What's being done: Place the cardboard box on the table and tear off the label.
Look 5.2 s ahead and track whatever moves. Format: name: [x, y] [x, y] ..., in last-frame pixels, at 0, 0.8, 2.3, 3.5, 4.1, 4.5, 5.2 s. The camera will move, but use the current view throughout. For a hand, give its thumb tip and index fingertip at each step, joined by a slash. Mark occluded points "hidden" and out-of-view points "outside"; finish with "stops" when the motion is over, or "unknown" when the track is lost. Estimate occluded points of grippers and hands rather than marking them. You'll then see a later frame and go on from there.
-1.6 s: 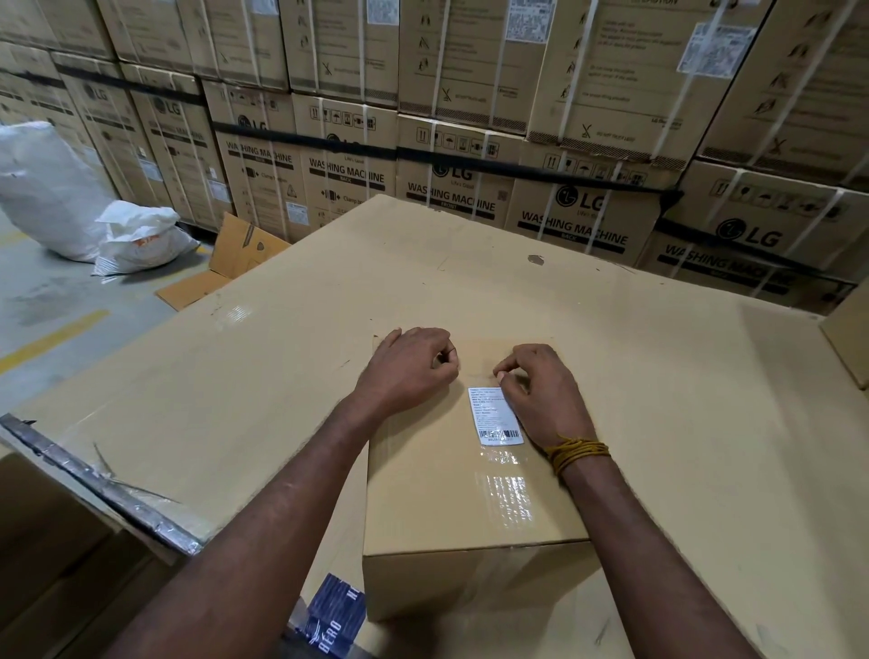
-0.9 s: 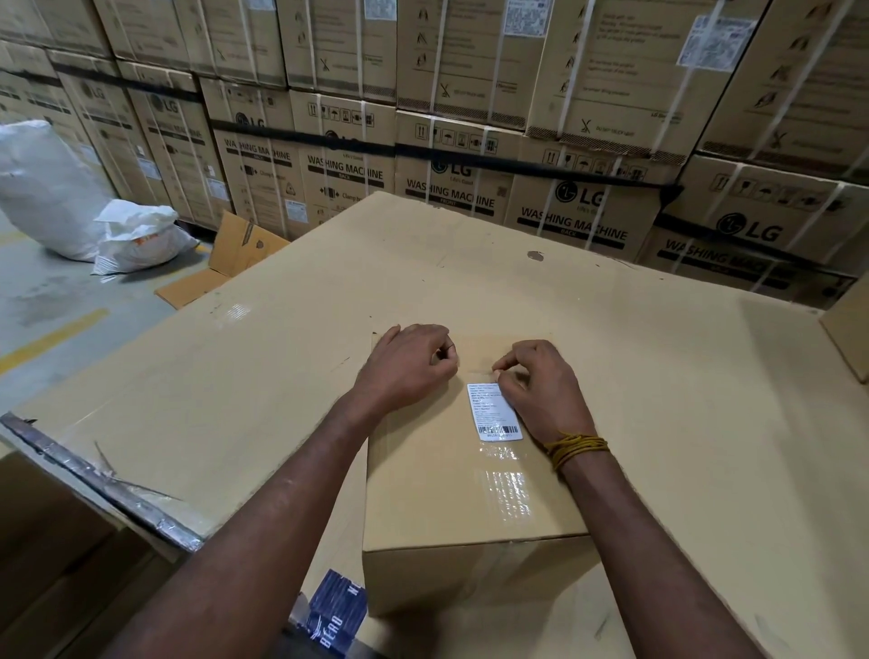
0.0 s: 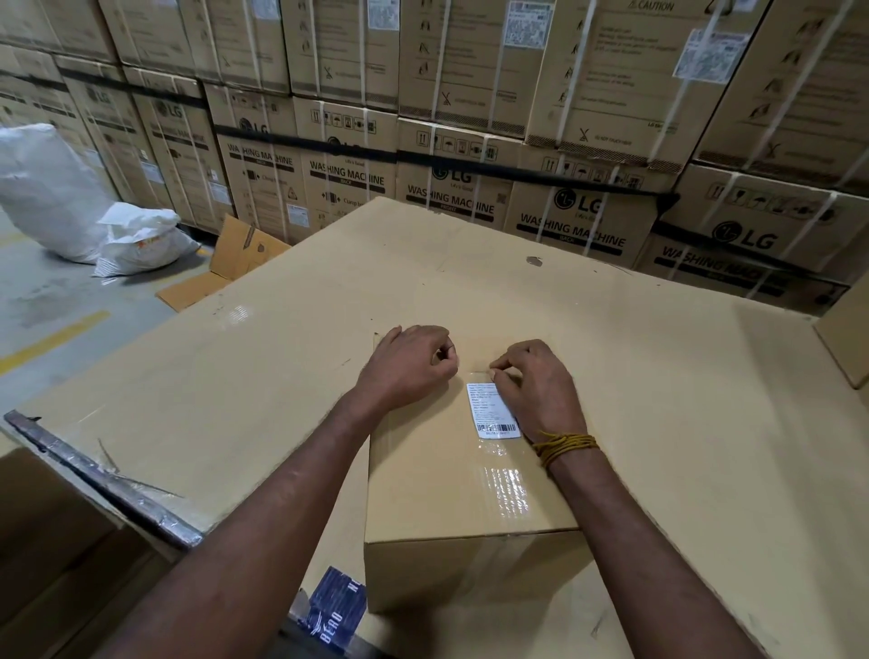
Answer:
plain taped cardboard box: [475, 470] [475, 470] [475, 470] [494, 453] stops
white barcode label with clear tape: [493, 410] [493, 410] [502, 401] [466, 323] [461, 331] stops
left hand: [447, 355]/[448, 361] [445, 357]/[446, 362] [480, 360]/[470, 375] [454, 319]/[463, 325] [453, 324]/[472, 313] [457, 323]/[470, 311] [458, 332]/[472, 316]
right hand: [501, 374]/[494, 373] [497, 368]/[497, 370] [507, 357]/[526, 316] [464, 401]/[489, 360] [456, 413]/[479, 366] [456, 395]/[480, 353] [467, 455]/[484, 393]

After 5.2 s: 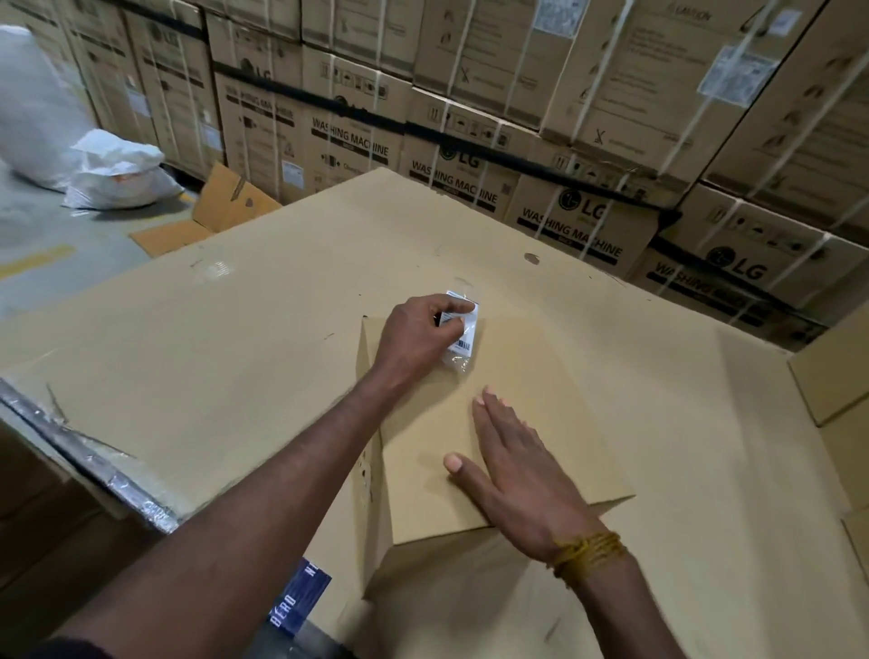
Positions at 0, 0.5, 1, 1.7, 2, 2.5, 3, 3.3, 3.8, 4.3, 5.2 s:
right hand: [452, 455]/[476, 391] [461, 467]/[481, 401] [473, 461]/[484, 398] [437, 424]/[479, 365] [473, 429]/[507, 376] [464, 423]/[502, 372] [450, 421]/[489, 366] [472, 432]/[490, 379] [459, 413]/[483, 363] [465, 408]/[496, 358] [477, 442]/[498, 381]

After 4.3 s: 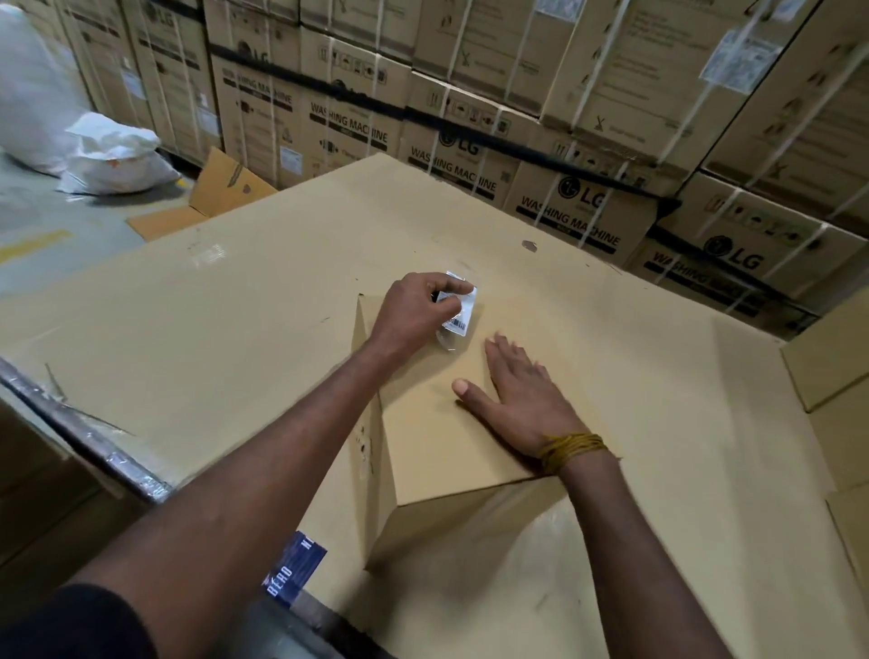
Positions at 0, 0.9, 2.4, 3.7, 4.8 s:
right hand: [457, 384]/[490, 337] [469, 416]/[491, 359] [451, 393]/[475, 342] [442, 426]/[431, 371] [527, 374]/[545, 345]

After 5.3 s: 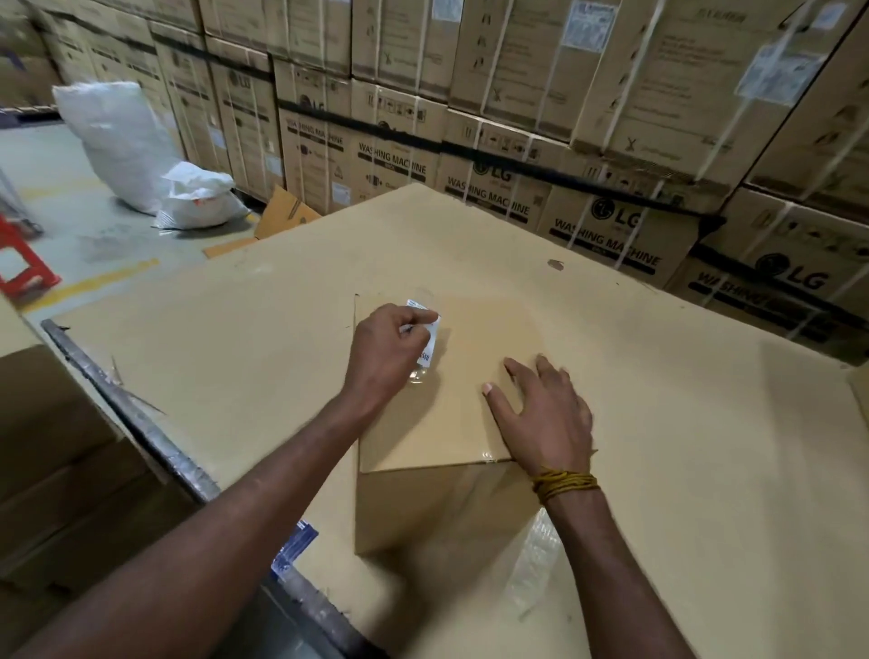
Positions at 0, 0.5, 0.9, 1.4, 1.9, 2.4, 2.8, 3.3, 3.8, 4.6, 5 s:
plain taped cardboard box: [459, 414] [473, 433] [521, 473] [700, 573] outside outside outside outside stops
white barcode label with clear tape: [422, 337] [424, 397] [490, 428] [661, 505] [813, 522] outside outside outside outside outside outside
left hand: [414, 330]/[436, 315] [432, 400]/[457, 381] [485, 427]/[522, 413] [686, 529]/[732, 526] outside outside outside outside outside outside outside
right hand: [491, 384]/[509, 360] [506, 419]/[536, 390] [571, 482]/[600, 459] [790, 610]/[805, 593] outside outside outside outside outside outside outside

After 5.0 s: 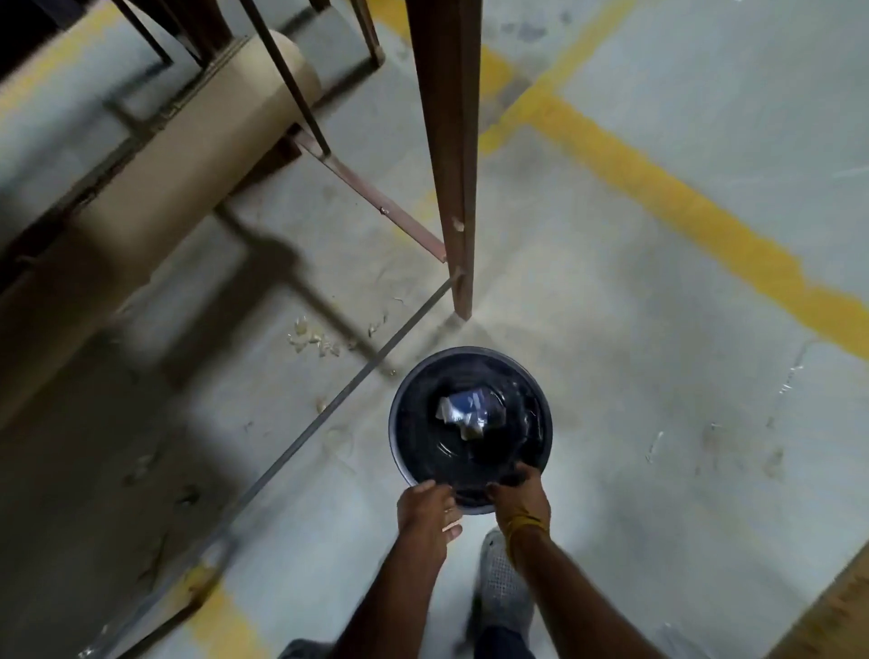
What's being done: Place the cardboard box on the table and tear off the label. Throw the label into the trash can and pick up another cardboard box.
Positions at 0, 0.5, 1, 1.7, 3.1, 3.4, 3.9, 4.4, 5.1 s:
left hand: [450, 491]/[445, 482] [417, 523]/[422, 509] outside unknown
right hand: [480, 491]/[498, 473] [444, 518]/[446, 499] outside unknown

